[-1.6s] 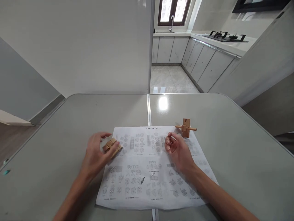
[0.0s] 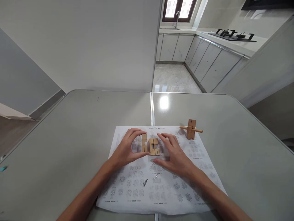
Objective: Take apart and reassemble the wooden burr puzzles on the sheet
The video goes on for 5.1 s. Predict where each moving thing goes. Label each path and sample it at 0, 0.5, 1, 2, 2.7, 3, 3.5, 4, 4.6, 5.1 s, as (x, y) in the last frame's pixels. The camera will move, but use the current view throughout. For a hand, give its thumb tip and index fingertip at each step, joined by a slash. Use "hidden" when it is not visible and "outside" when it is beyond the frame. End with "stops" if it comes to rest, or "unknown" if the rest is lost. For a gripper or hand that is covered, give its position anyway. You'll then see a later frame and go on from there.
light wooden notched block 1: (144, 143) (149, 149) (151, 151) (155, 155) (145, 139) (146, 141) (148, 142) (146, 140) (152, 148) (155, 151)
light wooden notched block 3: (152, 147) (159, 151) (157, 155) (154, 148) (145, 134) (145, 135) (147, 136) (144, 135) (151, 142) (151, 148)
light wooden notched block 2: (157, 147) (157, 147) (157, 147) (157, 147) (157, 147) (155, 147) (168, 143) (159, 143) (162, 149) (161, 151)
left hand: (149, 153)/(147, 135) (155, 158)/(152, 139) (158, 159)/(160, 145) (162, 173)/(158, 142) (151, 146)/(144, 129) (153, 148)/(145, 130) (154, 151)/(147, 131) (153, 148)/(145, 129) (159, 160)/(152, 136) (160, 164)/(154, 140)
right hand: (155, 159)/(155, 135) (155, 160)/(157, 142) (151, 162)/(156, 150) (161, 146)/(160, 152) (153, 155)/(151, 139) (153, 155)/(152, 136) (167, 137)/(164, 151) (162, 145)/(153, 142) (166, 150)/(151, 145) (159, 153)/(152, 150)

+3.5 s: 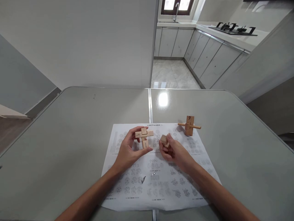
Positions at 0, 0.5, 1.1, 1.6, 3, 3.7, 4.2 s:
light wooden notched block 1: (145, 139) (143, 138) (149, 146) (152, 149) (152, 152) (175, 126) (174, 126)
light wooden notched block 3: (144, 134) (141, 133) (148, 140) (148, 146) (148, 149) (176, 125) (175, 126)
light wooden notched block 2: (164, 141) (155, 141) (159, 147) (158, 150) (154, 150) (174, 124) (175, 126)
left hand: (152, 148)/(144, 129) (150, 145)/(142, 127) (156, 157)/(150, 133) (158, 161)/(151, 138) (158, 166)/(153, 139) (147, 138)/(146, 135) (148, 139)/(147, 141)
right hand: (165, 134)/(162, 149) (159, 143)/(151, 139) (163, 148)/(149, 143) (157, 150)/(149, 148) (158, 146)/(161, 158) (175, 126)/(169, 131) (154, 142)/(156, 149)

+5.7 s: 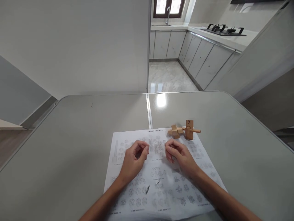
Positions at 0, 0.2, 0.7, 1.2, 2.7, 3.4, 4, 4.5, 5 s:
dark wooden slotted slat, marked: (189, 129) (189, 129) (189, 129) (192, 127) (183, 125) (197, 123) (156, 158) (155, 166) (151, 160)
dark wooden notched slat: (191, 130) (191, 130) (191, 130) (191, 130) (184, 124) (195, 121) (158, 155) (157, 163) (151, 152)
dark wooden notched slat: (188, 131) (188, 131) hidden hidden (183, 125) (195, 122) (157, 157) (159, 162) (149, 154)
left hand: (148, 146)/(148, 149) (148, 147)/(149, 148) (148, 146)/(148, 148) (149, 148)/(149, 150) (150, 151)/(151, 153) (151, 150)/(151, 152) (149, 178)/(157, 142) (150, 190)/(163, 149) (159, 173)/(151, 141)
right hand: (165, 146)/(168, 153) (168, 146)/(170, 152) (192, 129)/(190, 142) (194, 126)/(194, 143) (190, 127)/(194, 138) (192, 126)/(187, 136) (161, 165)/(160, 176) (164, 172)/(170, 186) (164, 151)/(158, 150)

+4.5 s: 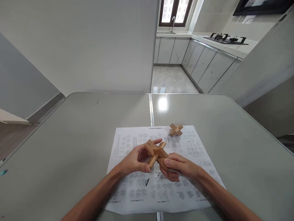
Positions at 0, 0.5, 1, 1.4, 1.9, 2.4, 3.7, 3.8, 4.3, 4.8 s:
dark wooden slotted slat, marked: (155, 151) (152, 149) (155, 151) (155, 151) (156, 153) (154, 153) (150, 147) (150, 147) (153, 151) (156, 158)
dark wooden notched slat: (157, 155) (152, 146) (154, 148) (155, 148) (156, 148) (154, 148) (148, 142) (148, 142) (151, 145) (156, 148)
dark wooden notched slat: (159, 153) (150, 147) (154, 150) (153, 150) (154, 150) (152, 148) (158, 145) (158, 145) (161, 146) (161, 146)
left hand: (149, 174)/(163, 142) (159, 164)/(152, 135) (162, 164)/(155, 138) (163, 165)/(156, 139) (164, 171)/(156, 140) (162, 169)/(154, 139) (157, 157)/(147, 135) (158, 157)/(147, 135) (160, 163)/(151, 138) (164, 175)/(156, 145)
right hand: (163, 162)/(168, 177) (164, 144)/(159, 145) (162, 148)/(159, 149) (163, 148)/(161, 150) (164, 148)/(161, 150) (157, 155)/(155, 149) (161, 147)/(158, 143) (161, 147)/(158, 144) (164, 146)/(161, 139) (163, 148)/(162, 148)

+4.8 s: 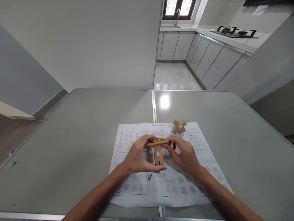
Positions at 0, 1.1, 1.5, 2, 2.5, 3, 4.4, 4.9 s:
dark wooden slotted slat, marked: (158, 153) (151, 145) (151, 145) (156, 143) (160, 153) (157, 150) (155, 151) (135, 136)
dark wooden notched slat: (158, 144) (158, 140) (159, 141) (160, 135) (159, 134) (160, 134) (162, 135) (133, 124)
dark wooden notched slat: (164, 141) (164, 141) (164, 141) (164, 141) (164, 141) (164, 141) (161, 142) (133, 131)
left hand: (166, 171)/(158, 141) (158, 142)/(153, 139) (157, 143)/(152, 139) (155, 142)/(155, 141) (159, 151)/(160, 151) (156, 148)/(156, 149) (161, 158)/(165, 143) (141, 134)/(134, 129)
right hand: (166, 144)/(165, 144) (164, 147)/(163, 148) (163, 146)/(163, 150) (168, 139)/(164, 135) (168, 138)/(162, 133) (167, 138)/(164, 136) (166, 137)/(160, 133) (178, 132)/(174, 131)

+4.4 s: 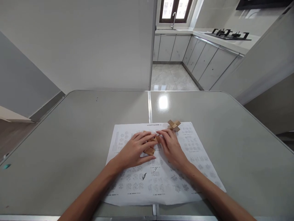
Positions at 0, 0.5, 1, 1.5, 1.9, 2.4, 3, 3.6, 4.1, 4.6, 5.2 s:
dark wooden slotted slat, marked: (149, 151) (131, 136) (127, 133) (122, 139) stops
dark wooden notched slat: (155, 135) (128, 125) (125, 124) (116, 129) stops
dark wooden notched slat: (153, 141) (127, 132) (121, 135) (114, 139) stops
light wooden notched block 1: (174, 126) (174, 126) (173, 126) (151, 145) (150, 145) (148, 142) (149, 141) (139, 135) (143, 138) (145, 139) (151, 141)
light wooden notched block 3: (174, 126) (174, 126) (175, 127) (148, 143) (146, 144) (142, 146) (146, 145) (144, 137) (147, 142) (148, 143) (156, 140)
light wooden notched block 2: (174, 126) (174, 126) (173, 126) (151, 142) (151, 143) (151, 148) (152, 148) (160, 142) (160, 143) (160, 143) (158, 147)
left hand: (155, 157)/(160, 143) (137, 135)/(130, 130) (135, 133)/(129, 126) (155, 155)/(151, 134) (153, 154)/(149, 134) (154, 154)/(149, 134) (150, 143)/(156, 142) (140, 130)/(145, 131) (145, 134)/(148, 137) (147, 136)/(149, 140) (151, 145)/(153, 142)
right hand: (161, 137)/(155, 133) (172, 132)/(168, 131) (172, 128)/(173, 124) (157, 144)/(153, 140) (156, 144)/(153, 146) (153, 149)/(151, 146) (151, 151)/(149, 140) (158, 140)/(165, 149) (159, 138)/(159, 138) (160, 138)/(159, 134) (158, 141)/(155, 141)

